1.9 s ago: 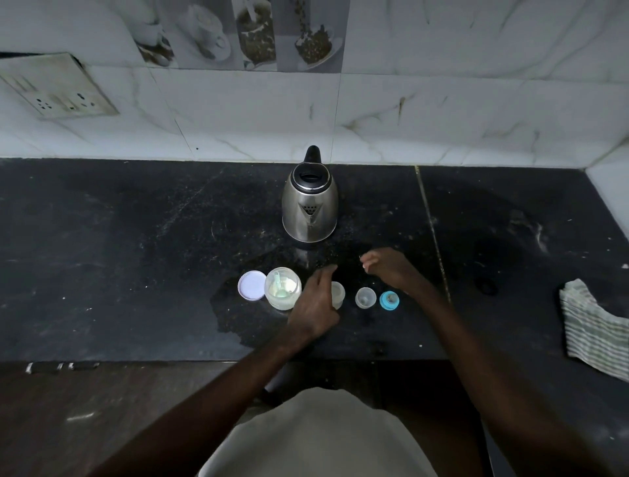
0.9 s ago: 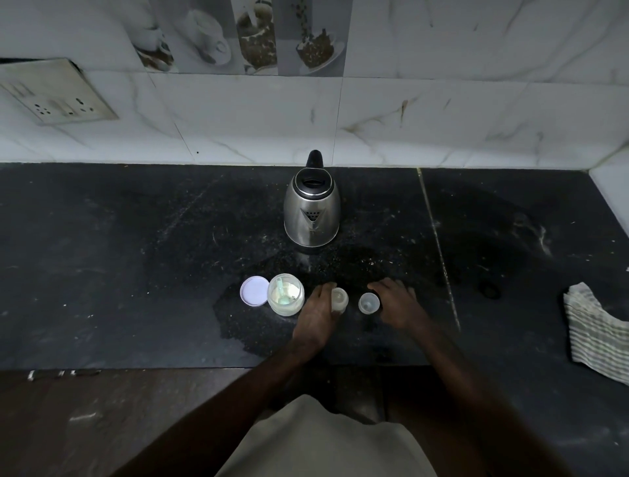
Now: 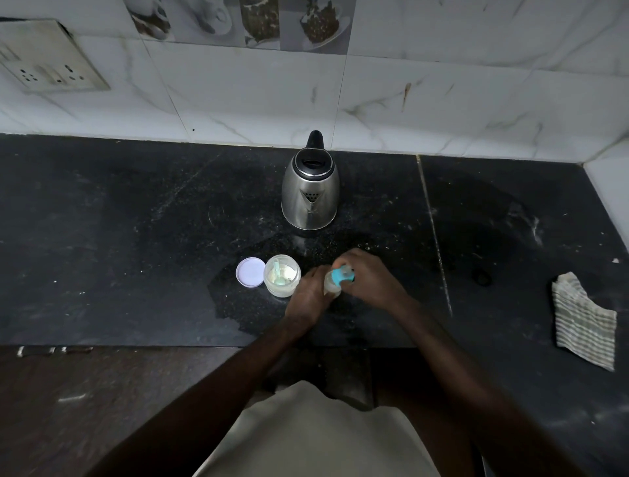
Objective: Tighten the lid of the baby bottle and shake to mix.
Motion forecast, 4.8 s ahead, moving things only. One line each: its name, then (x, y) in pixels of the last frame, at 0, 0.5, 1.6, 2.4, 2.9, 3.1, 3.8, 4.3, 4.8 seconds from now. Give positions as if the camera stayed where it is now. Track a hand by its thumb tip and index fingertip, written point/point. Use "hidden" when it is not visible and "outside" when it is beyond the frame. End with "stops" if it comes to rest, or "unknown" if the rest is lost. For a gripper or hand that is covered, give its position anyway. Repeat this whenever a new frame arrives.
blue screw ring with nipple: (341, 275) (332, 275) (332, 283) (332, 280) (332, 278) (332, 281) stops
right hand: (347, 285)/(338, 270) (329, 281)/(337, 268) (347, 286)/(329, 275) (336, 285)/(331, 272) (332, 285)/(340, 266) (335, 290)/(326, 267) (342, 280)/(328, 267) (348, 280)/(344, 270) (342, 280)/(332, 274)

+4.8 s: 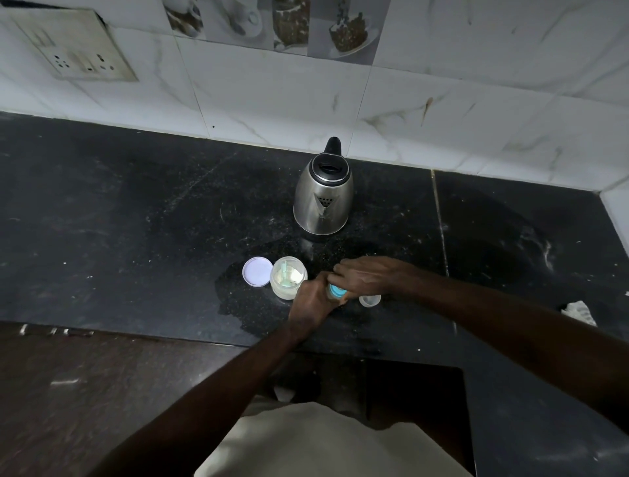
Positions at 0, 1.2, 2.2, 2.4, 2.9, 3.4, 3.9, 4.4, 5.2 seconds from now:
clear dome bottle cap: (370, 299) (369, 297) (346, 274) (347, 280) (343, 282) stops
right hand: (349, 287)/(339, 280) (360, 294)/(365, 263) (347, 286)/(348, 262) (353, 289)/(345, 271) (351, 291)/(341, 275) (346, 291)/(350, 269) (343, 287)/(345, 267) (346, 286)/(341, 276) (349, 293)/(342, 268)

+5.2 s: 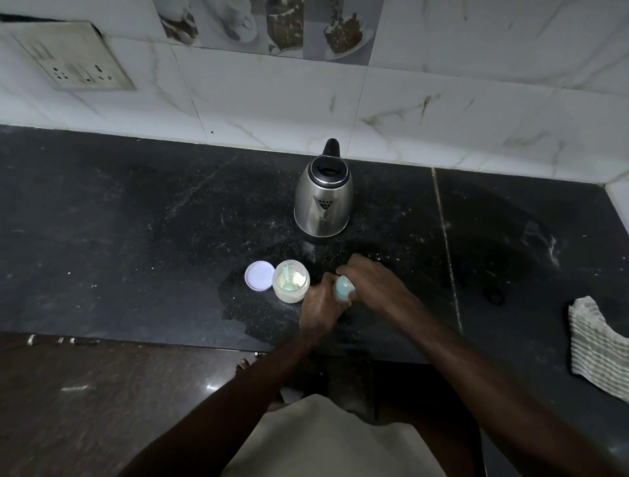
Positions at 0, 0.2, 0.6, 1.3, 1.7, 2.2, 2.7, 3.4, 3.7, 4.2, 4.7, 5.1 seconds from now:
clear baby bottle: (341, 299) (340, 300) (341, 302) (359, 289) (365, 272) (359, 266) (357, 268) (362, 282) (367, 268) (380, 260) (389, 244) (389, 249)
blue screw ring with nipple: (342, 292) (340, 292) (342, 295) (360, 271) (365, 251) (367, 233) (366, 237) (376, 253) (388, 240) (411, 238) (425, 227) (418, 230)
clear dome bottle cap: (344, 286) (343, 286) (342, 285) (361, 259) (366, 235) (372, 221) (372, 225) (383, 239) (399, 227) (427, 228) (444, 218) (434, 218)
left hand: (353, 298)/(336, 280) (352, 295)/(336, 281) (352, 299)/(337, 282) (368, 290)/(351, 268) (376, 270)/(361, 247) (369, 246)/(359, 241) (366, 248)/(353, 229) (280, 204)/(290, 213) (281, 208)/(289, 219) (284, 211)/(292, 222) (307, 238)/(289, 217) (321, 254)/(301, 229)
right hand: (351, 295)/(344, 271) (349, 289)/(351, 278) (335, 284)/(355, 278) (357, 280)/(364, 240) (361, 253)/(364, 216) (357, 245)/(370, 206) (345, 272)/(375, 215) (350, 285)/(395, 222) (360, 265)/(415, 212) (379, 254)/(438, 216) (391, 234)/(451, 207) (388, 239)/(445, 209)

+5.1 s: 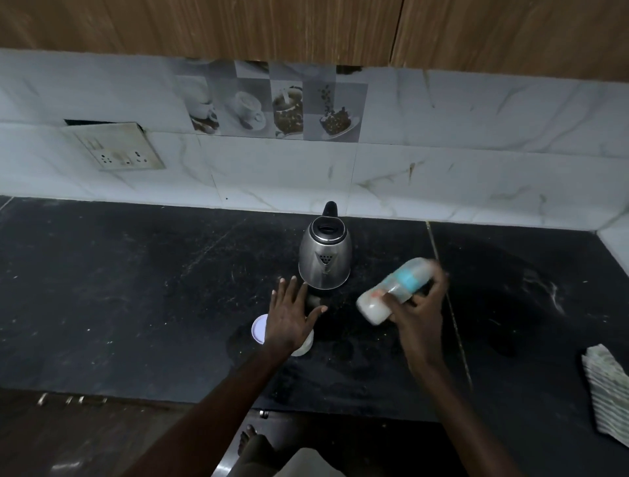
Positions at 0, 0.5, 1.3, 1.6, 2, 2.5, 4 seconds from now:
clear baby bottle: (382, 299) (378, 311) (359, 305) (360, 297) (365, 291) (388, 291) (384, 274)
blue screw ring with nipple: (407, 280) (396, 289) (378, 285) (380, 277) (393, 276) (420, 281) (422, 261)
clear dome bottle cap: (420, 269) (406, 278) (388, 274) (391, 268) (406, 269) (435, 277) (442, 256)
left hand: (323, 306)/(304, 283) (297, 308)/(298, 296) (319, 291)/(344, 297) (316, 284)/(344, 288) (317, 281)/(347, 286) (316, 282)/(346, 286) (311, 268)/(345, 271)
right hand: (380, 290)/(429, 261) (378, 296)/(419, 269) (359, 293)/(397, 266) (358, 290)/(403, 260) (365, 283)/(411, 259) (386, 282)/(440, 266) (387, 272)/(452, 248)

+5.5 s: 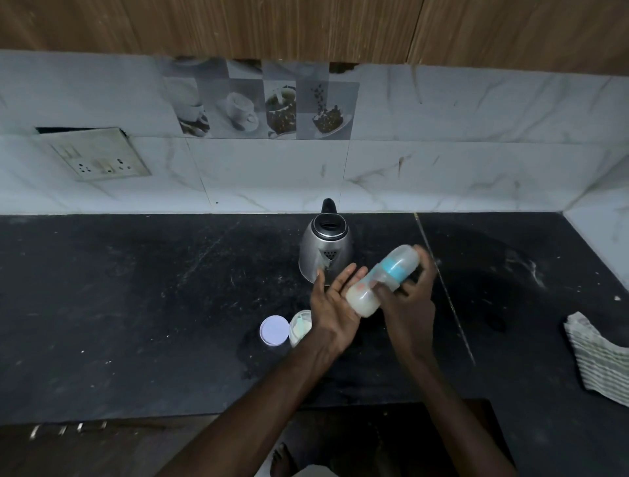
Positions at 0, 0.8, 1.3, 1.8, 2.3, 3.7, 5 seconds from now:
clear baby bottle: (371, 290) (391, 285) (382, 285) (374, 298) (368, 308) (420, 274) (353, 304)
blue screw ring with nipple: (393, 269) (425, 274) (414, 271) (402, 278) (391, 287) (463, 271) (378, 282)
clear dome bottle cap: (405, 258) (443, 268) (430, 264) (416, 269) (404, 275) (487, 270) (391, 269)
left hand: (328, 270)/(356, 276) (320, 277)/(348, 282) (318, 280)/(346, 284) (321, 282)/(349, 285) (324, 283)/(353, 287) (319, 281)/(350, 283) (312, 280)/(341, 283)
right hand: (375, 283)/(418, 247) (393, 281)/(448, 262) (387, 280)/(436, 256) (380, 291)/(427, 260) (374, 298)/(416, 265) (418, 269)/(486, 260) (359, 291)/(411, 253)

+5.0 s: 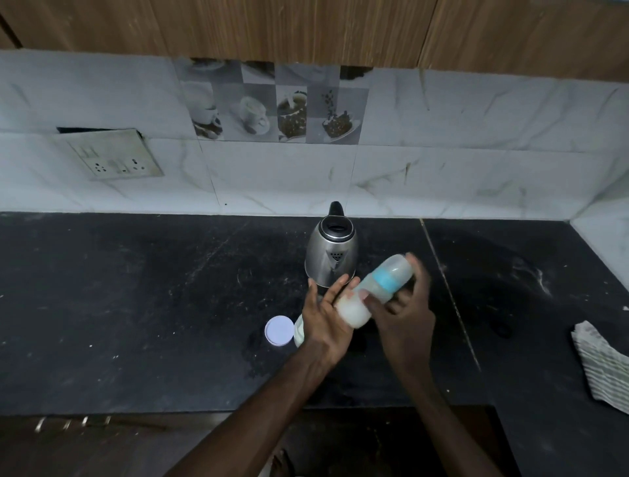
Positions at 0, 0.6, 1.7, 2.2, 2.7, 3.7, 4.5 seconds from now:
clear baby bottle: (361, 302) (386, 291) (371, 304) (408, 270) (394, 293) (374, 310) (371, 307)
blue screw ring with nipple: (385, 280) (414, 271) (397, 284) (445, 255) (422, 273) (395, 285) (389, 277)
clear dome bottle cap: (398, 268) (429, 261) (410, 273) (465, 245) (438, 261) (407, 273) (399, 262)
left hand: (319, 278)/(348, 284) (323, 285)/(353, 289) (328, 279)/(359, 283) (328, 278)/(356, 282) (337, 276)/(366, 281) (339, 276)/(372, 281) (338, 269)/(375, 275)
right hand: (366, 289)/(418, 252) (392, 282)/(442, 251) (376, 291)/(417, 260) (414, 267)/(476, 240) (398, 286)/(453, 253) (370, 296)/(417, 258) (366, 312)/(403, 244)

